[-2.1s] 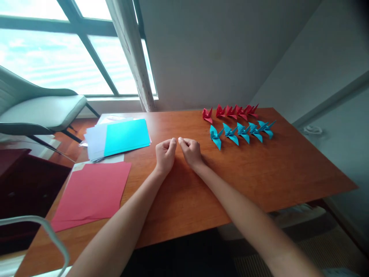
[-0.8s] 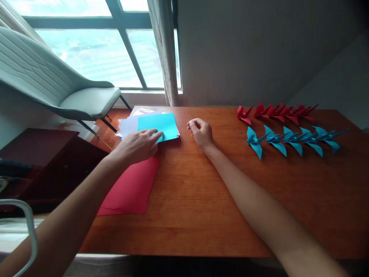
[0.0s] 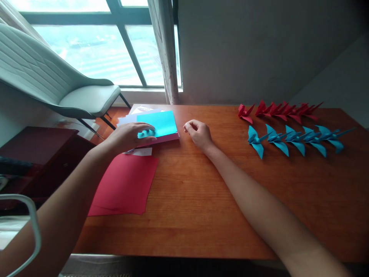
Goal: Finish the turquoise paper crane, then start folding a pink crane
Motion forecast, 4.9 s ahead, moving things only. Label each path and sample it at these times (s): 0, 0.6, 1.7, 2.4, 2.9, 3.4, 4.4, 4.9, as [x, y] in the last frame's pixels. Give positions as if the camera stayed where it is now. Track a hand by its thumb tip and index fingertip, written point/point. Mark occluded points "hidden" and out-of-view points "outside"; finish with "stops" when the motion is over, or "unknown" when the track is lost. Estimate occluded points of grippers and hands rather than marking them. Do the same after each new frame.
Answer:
left hand: [156, 138]/[155, 132] [155, 135]/[154, 131] [158, 142]/[158, 134] [152, 135]/[149, 136] [153, 138]/[151, 136] [151, 136]/[150, 119] [158, 139]/[158, 131] [157, 138]/[155, 130]
right hand: [186, 124]/[184, 130] [185, 125]/[184, 132] [179, 124]/[177, 123] [177, 132]/[175, 125] [173, 126]/[173, 125] [172, 130]/[172, 128] [163, 127]/[168, 134] [162, 127]/[167, 133]

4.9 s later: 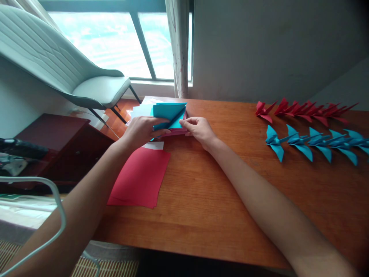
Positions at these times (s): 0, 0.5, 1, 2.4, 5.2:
stack of turquoise paper sheets: [169, 117] [168, 116] [167, 116] [187, 130] [120, 167]
left hand: [170, 131]/[166, 123] [170, 130]/[165, 122] [168, 128]/[165, 123] [165, 125]/[154, 104] [163, 209]/[170, 207]
right hand: [176, 120]/[181, 127] [176, 122]/[179, 126] [180, 128]/[181, 129] [206, 130]/[211, 128] [130, 139]/[135, 141]

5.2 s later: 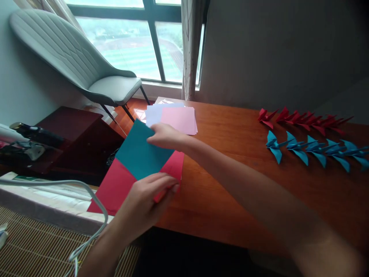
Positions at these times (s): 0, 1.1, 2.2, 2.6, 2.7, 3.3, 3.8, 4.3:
stack of turquoise paper sheets: [144, 152] [167, 157] [156, 156] stops
pink paper sheet: [178, 120] [178, 120] [179, 118] [179, 119] [178, 120] [224, 139] [233, 141] [229, 142]
left hand: [175, 190]/[180, 189] [134, 166]/[126, 155] [153, 159]/[148, 149] [150, 161]/[143, 149] [150, 161]/[144, 150] [208, 163]/[214, 143] [219, 155]/[219, 159] [214, 150]/[218, 152]
right hand: [149, 131]/[152, 133] [178, 150]/[176, 150] [185, 128]/[182, 131] [187, 129]/[184, 134] [187, 129]/[185, 134] [234, 150]/[225, 150] [235, 158]/[225, 156] [237, 151]/[231, 149]

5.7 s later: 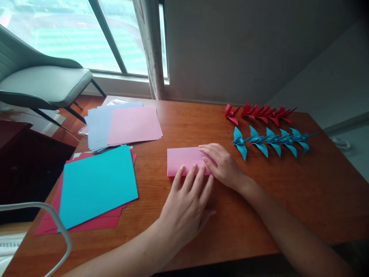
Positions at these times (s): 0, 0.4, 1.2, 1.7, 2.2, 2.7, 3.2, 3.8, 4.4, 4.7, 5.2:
pink paper sheet: [188, 161] [192, 165] [195, 162] [192, 156] [192, 160] [195, 157] [195, 159] [195, 168] [194, 169] [195, 170] [195, 173]
left hand: [216, 209]/[213, 177] [216, 211]/[213, 179] [196, 181]/[205, 173] [188, 163]/[188, 165] [185, 159]/[184, 145] [210, 195]/[207, 162] [211, 198]/[208, 167] [212, 204]/[210, 174] [214, 208]/[207, 174] [215, 210]/[210, 176] [214, 212]/[210, 178]
right hand: [205, 159]/[198, 151] [208, 159]/[206, 153] [213, 155]/[207, 150] [214, 160]/[206, 159] [211, 156]/[206, 157] [208, 158]/[202, 157] [212, 153]/[204, 147] [207, 160]/[198, 151] [205, 164]/[196, 155] stops

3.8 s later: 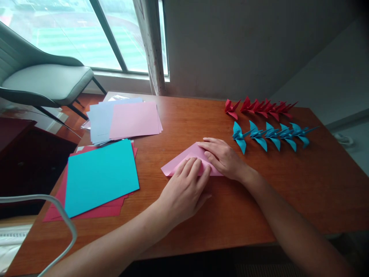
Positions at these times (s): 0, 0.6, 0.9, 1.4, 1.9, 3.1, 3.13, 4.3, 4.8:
pink paper sheet: [194, 161] [193, 162] [194, 163] [194, 166] [195, 167] [196, 171] [196, 171] [200, 172] [200, 171]
left hand: [211, 195]/[209, 167] [212, 199]/[206, 167] [213, 201]/[208, 169] [213, 203]/[209, 171] [213, 204]/[211, 171] [216, 207]/[212, 176] [216, 207]/[212, 176] [216, 207]/[216, 175] [215, 202]/[215, 173]
right hand: [206, 153]/[197, 145] [204, 157]/[195, 148] [205, 156]/[194, 147] [205, 156]/[194, 148] [207, 153]/[196, 143] [205, 159]/[195, 151] [205, 159]/[195, 151] [204, 160]/[201, 155] [204, 158]/[202, 156]

